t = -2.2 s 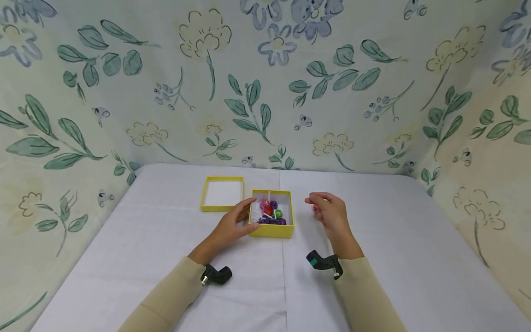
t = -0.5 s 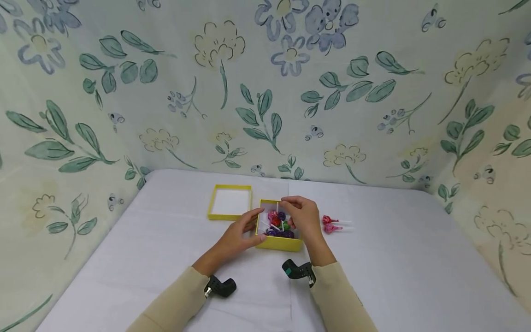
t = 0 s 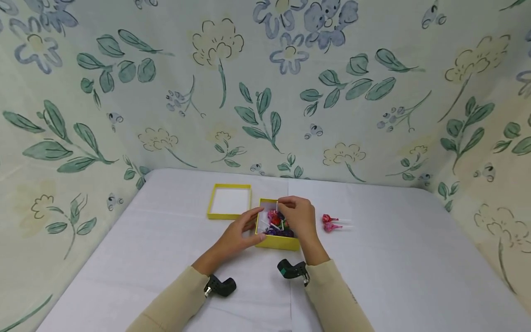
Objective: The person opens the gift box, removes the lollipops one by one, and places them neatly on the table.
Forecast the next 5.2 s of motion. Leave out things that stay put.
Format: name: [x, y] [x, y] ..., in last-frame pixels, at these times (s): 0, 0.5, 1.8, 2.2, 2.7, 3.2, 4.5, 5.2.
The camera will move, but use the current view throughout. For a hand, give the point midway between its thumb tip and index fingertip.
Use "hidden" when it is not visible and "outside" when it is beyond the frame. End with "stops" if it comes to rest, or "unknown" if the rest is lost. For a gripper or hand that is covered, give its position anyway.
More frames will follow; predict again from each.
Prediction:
red lollipop: [275, 220] [275, 220] [273, 215] [273, 212] [282, 209] [296, 212] [330, 222] [335, 231]
right hand: [282, 202] [281, 203] [291, 198] [293, 197] [307, 196] [321, 201] [354, 214] [364, 227]

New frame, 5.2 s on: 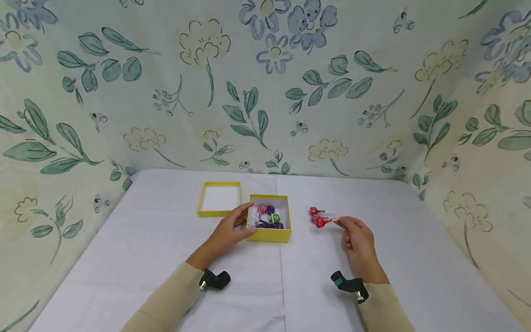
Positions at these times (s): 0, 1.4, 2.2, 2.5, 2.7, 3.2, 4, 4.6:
right hand: [348, 217] [347, 222] [347, 224] [347, 224] [347, 224] [350, 223] [349, 216] [332, 209]

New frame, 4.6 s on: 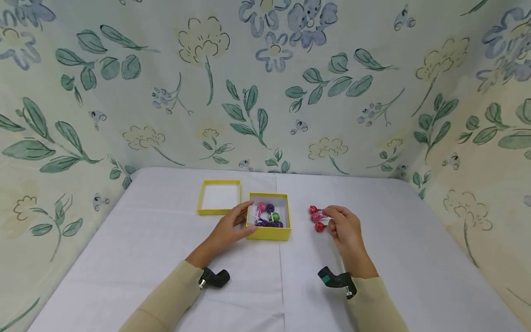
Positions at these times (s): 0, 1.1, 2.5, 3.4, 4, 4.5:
right hand: [332, 208] [289, 206] [279, 217] [282, 210] [282, 207] [285, 204]

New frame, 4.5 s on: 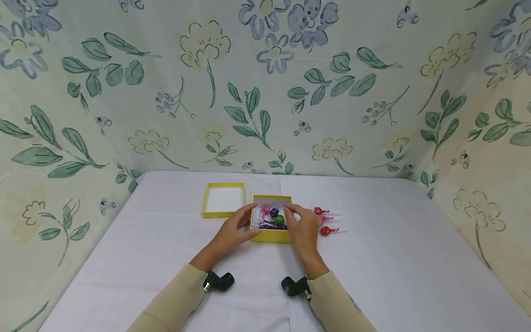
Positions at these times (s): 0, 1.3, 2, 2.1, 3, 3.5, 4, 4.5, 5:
purple lollipop: [275, 212] [288, 207] [302, 216] [305, 220] [325, 239] stops
right hand: [289, 206] [315, 204] [330, 217] [334, 221] [352, 240] [353, 237] [356, 233] [365, 228] [367, 219]

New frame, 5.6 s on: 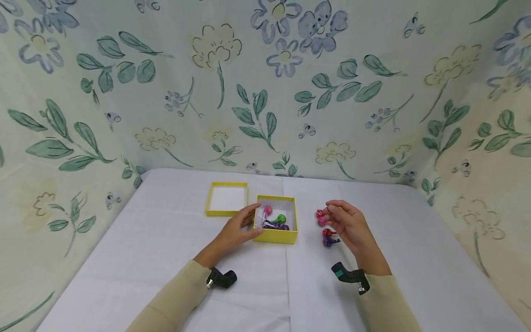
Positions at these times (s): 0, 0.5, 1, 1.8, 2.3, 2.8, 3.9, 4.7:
right hand: [332, 205] [299, 198] [287, 203] [274, 220] [275, 222] [274, 224] [274, 227] [275, 220]

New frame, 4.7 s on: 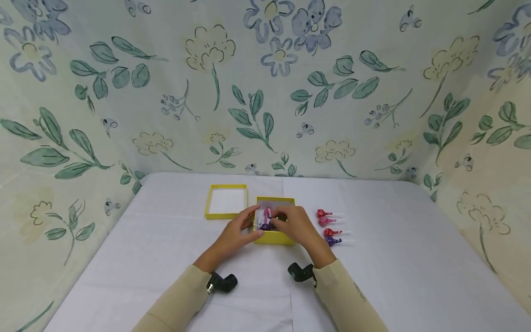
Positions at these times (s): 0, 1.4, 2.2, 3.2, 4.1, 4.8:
purple lollipop: [271, 224] [297, 219] [323, 244] [337, 251] stops
right hand: [274, 222] [309, 205] [339, 238] [355, 249] [357, 246] [372, 239]

